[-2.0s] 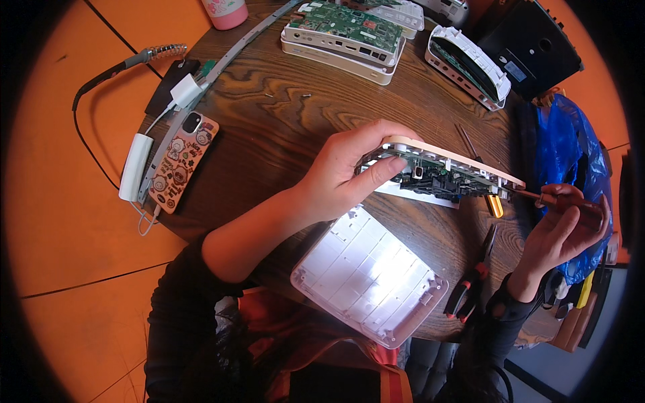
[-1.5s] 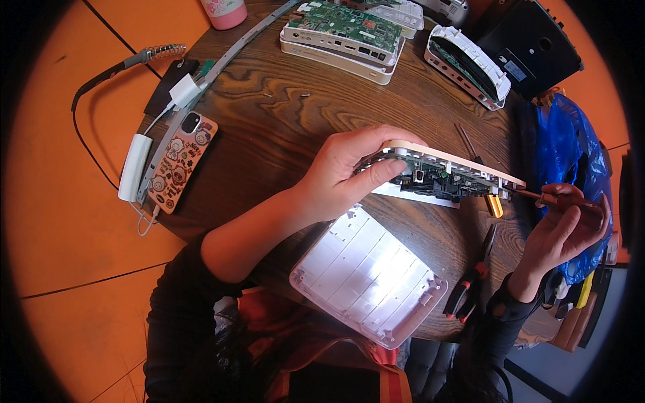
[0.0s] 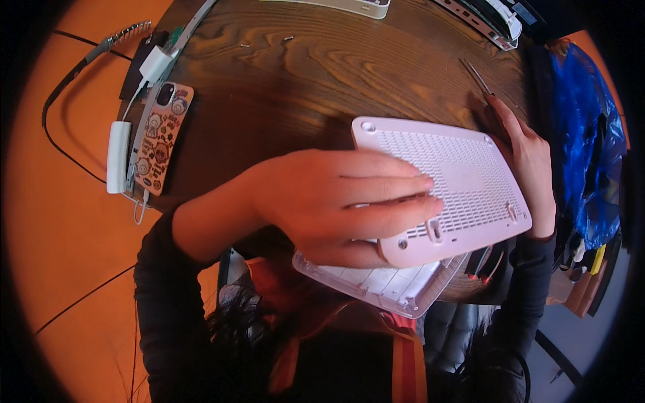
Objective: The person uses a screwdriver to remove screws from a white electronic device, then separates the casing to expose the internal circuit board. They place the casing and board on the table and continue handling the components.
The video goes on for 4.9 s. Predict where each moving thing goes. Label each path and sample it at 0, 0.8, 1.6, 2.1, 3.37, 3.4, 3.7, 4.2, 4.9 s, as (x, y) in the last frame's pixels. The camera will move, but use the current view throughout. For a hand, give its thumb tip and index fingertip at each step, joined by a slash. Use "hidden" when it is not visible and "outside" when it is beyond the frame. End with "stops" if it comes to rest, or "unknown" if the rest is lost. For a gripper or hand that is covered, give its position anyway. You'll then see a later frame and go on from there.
white device base with green circuit board: (441, 189) (425, 79) (439, 125) (492, 193) (487, 205) (487, 207) (497, 201) (445, 89) (370, 87)
left hand: (385, 243)/(419, 218) (341, 26)/outside (307, 55)/(328, 62) (450, 38)/(469, 38) (261, 48)/(261, 31) (265, 52)/(265, 33) (233, 43)/(229, 24) (393, 50)/(405, 53) (307, 69)/(310, 52)
right hand: (491, 135)/(491, 99) (506, 100)/(491, 78) (491, 131)/(480, 115) (530, 196)/(524, 173) (525, 208)/(519, 180) (526, 209)/(520, 181) (538, 205)/(529, 180) (496, 111)/(495, 87) (514, 114)/(483, 101)

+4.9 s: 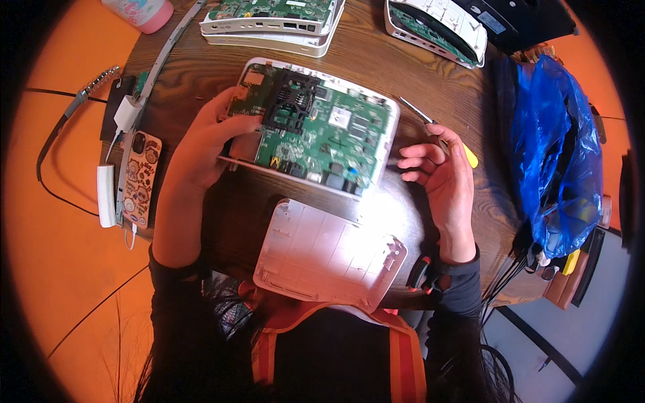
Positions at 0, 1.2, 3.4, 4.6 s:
white device base with green circuit board: (312, 126) (229, 61) (205, 23) (196, 82)
left hand: (253, 118)/(258, 96) (170, 98)/(190, 79) (184, 73)/(182, 67) (164, 89)/(165, 80)
right hand: (457, 141)/(427, 127) (413, 141)/(404, 128) (478, 158)/(488, 136) (542, 223)/(545, 222)

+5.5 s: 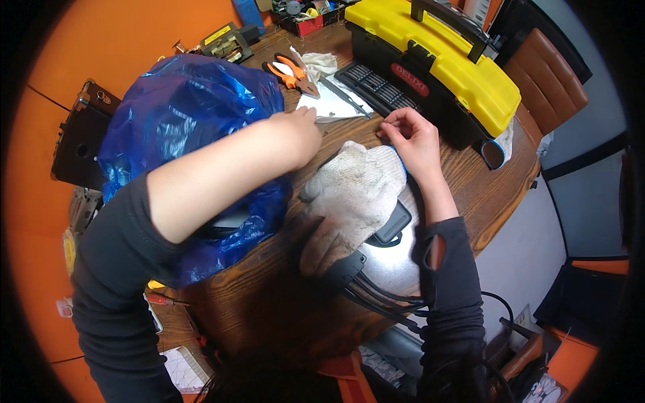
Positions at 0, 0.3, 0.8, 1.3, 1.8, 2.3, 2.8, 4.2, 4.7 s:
left hand: (296, 142)/(299, 130) (291, 167)/(303, 156) (299, 163)/(304, 162) (299, 106)/(310, 96) (293, 107)/(292, 110) (302, 111)/(299, 110) (306, 105)/(305, 104) (374, 104)/(378, 112) (378, 109)/(379, 116)
right hand: (384, 126)/(386, 122) (386, 124)/(387, 122) (411, 108)/(418, 102) (405, 109)/(414, 102) (405, 109)/(412, 101) (405, 109)/(412, 102) (404, 109)/(412, 101) (387, 112)/(398, 82) (389, 112)/(397, 83)

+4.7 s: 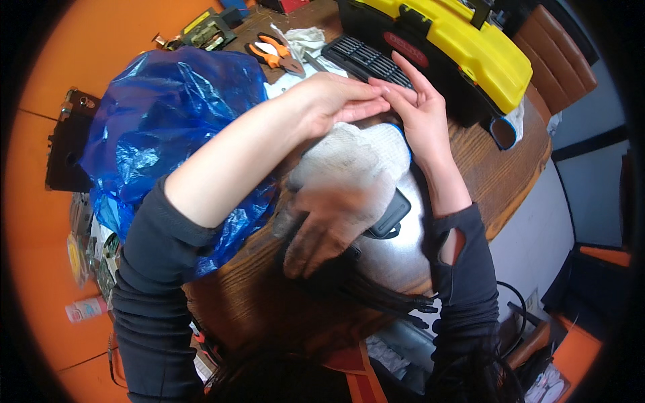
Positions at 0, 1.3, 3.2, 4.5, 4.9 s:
white plastic casing cover: (204, 367) (204, 367) (204, 367) (152, 366) (190, 361)
small metal nut: hidden (99, 340) (134, 330) stops
left hand: (372, 83)/(374, 91) (100, 335)/(91, 336) (142, 337)/(132, 332) (156, 394)/(153, 391) (180, 366)/(173, 357)
right hand: (384, 86)/(392, 55) (421, 72)/(410, 72) unknown

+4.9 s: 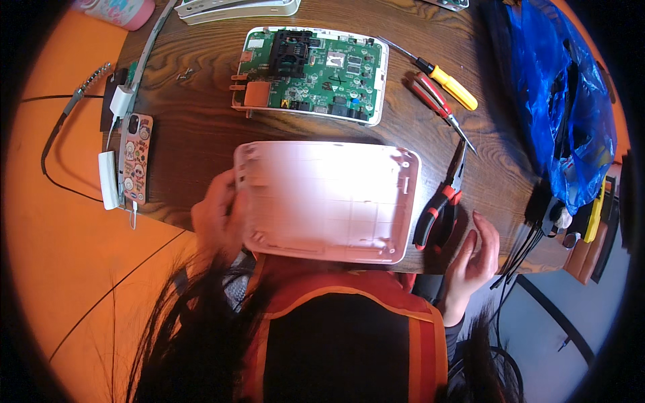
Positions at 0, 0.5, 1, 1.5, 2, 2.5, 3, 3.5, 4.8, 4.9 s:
white plastic casing cover: (326, 203) (344, 187) stops
dirty white work glove with blue cuff: hidden hidden hidden hidden hidden hidden (567, 214) (568, 255) (445, 173) (447, 175)
left hand: (239, 192)/(233, 168) (263, 173)/(257, 147) (251, 55)/(244, 48) (246, 63)/(239, 71) (241, 98)/(231, 65) (276, 123)/(260, 37) (212, 56)/(212, 23) (413, 247)/(445, 171) (438, 220)/(446, 209) (443, 222)/(450, 210)
right hand: (471, 231)/(474, 217) (455, 218)/(457, 203) (426, 137)/(422, 115) (404, 79)/(392, 64) (481, 134)/(482, 120) (460, 103)/(461, 85) (558, 214)/(565, 220) (589, 303)/(593, 290) (467, 247)/(472, 249) (462, 254)/(467, 260)

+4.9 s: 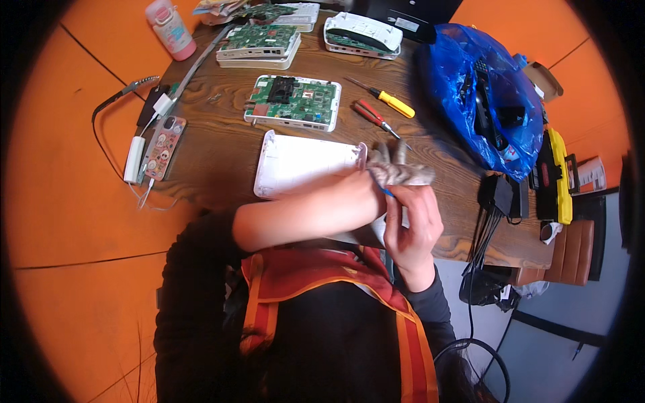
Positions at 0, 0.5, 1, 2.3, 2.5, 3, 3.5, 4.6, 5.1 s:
white device base with green circuit board: (292, 102) (292, 102) (292, 102) (292, 102) (292, 102) (293, 104) (309, 124) (294, 136) (294, 136)
white plastic casing cover: (307, 167) (307, 167) (307, 167) (365, 60) (365, 51) (387, 88) (389, 86) (266, 84) (245, 94)
dirty white work glove with blue cuff: (391, 169) (352, 100) (324, 102) hidden hidden hidden hidden hidden hidden
left hand: (389, 197)/(395, 190) (270, 64)/(345, 18) (303, 50)/(333, 30) (212, 94)/(222, 74) (234, 104)/(238, 85) (264, 114)/(259, 95) (284, 145)/(279, 122) (211, 123)/(216, 116) (189, 98)/(194, 90)
right hand: (397, 195)/(397, 190) (349, 199)/(350, 189) (327, 202)/(326, 191) (397, 102)/(398, 90) (398, 77)/(395, 66) (421, 116)/(422, 109) (421, 118)/(419, 106) (305, 94)/(293, 85) (270, 114)/(259, 107)

